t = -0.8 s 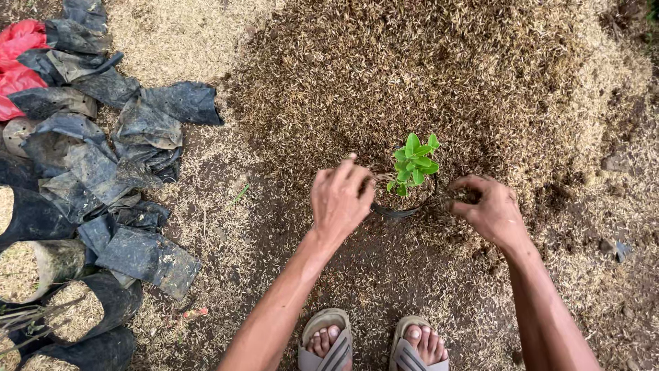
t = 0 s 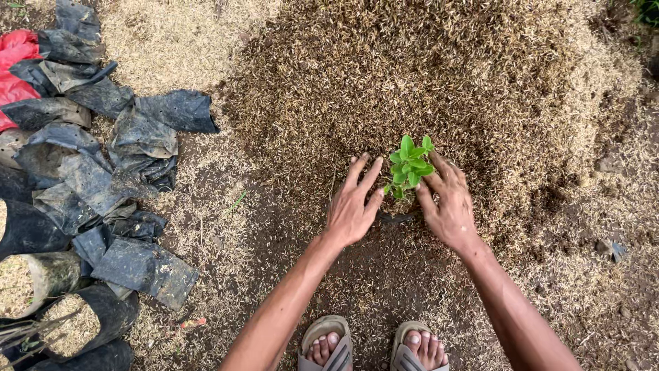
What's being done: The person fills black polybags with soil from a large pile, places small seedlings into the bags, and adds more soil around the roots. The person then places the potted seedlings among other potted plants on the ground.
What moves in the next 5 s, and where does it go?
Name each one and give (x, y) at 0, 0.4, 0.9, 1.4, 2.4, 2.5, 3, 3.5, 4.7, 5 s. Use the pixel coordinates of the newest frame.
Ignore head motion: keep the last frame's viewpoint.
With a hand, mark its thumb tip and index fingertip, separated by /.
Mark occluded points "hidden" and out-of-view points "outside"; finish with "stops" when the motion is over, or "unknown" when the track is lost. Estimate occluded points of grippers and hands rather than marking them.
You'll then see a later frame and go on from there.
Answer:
left hand: (382, 189)/(378, 157) (372, 199)/(383, 185) (366, 189)/(354, 185) (358, 203)/(357, 189) (365, 209)/(348, 182) (365, 202)/(358, 175) (373, 193)/(384, 186) (364, 192)/(355, 195) (372, 181)/(366, 165) (362, 181)/(361, 174)
right hand: (421, 189)/(422, 174) (416, 194)/(407, 180) (426, 189)/(440, 173) (434, 186)/(427, 187) (415, 223)/(409, 205) (421, 207)/(422, 190) (414, 190)/(406, 166) (434, 206)/(429, 188) (429, 188)/(431, 173) (445, 202)/(429, 196)

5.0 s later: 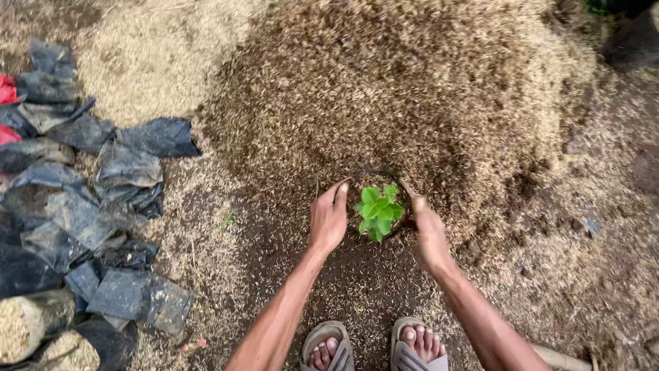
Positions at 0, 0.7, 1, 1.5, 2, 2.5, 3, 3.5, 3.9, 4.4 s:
black polybag with green seedling: (376, 204) (604, 323) (610, 355) outside outside outside outside stops
left hand: (344, 187)/(343, 180) (577, 273)/(549, 268) (587, 307)/(573, 290) outside outside outside (643, 366)/(637, 360) outside outside outside
right hand: (424, 199)/(411, 194) (621, 342)/(582, 307) outside/(578, 348) outside outside outside outside outside outside outside

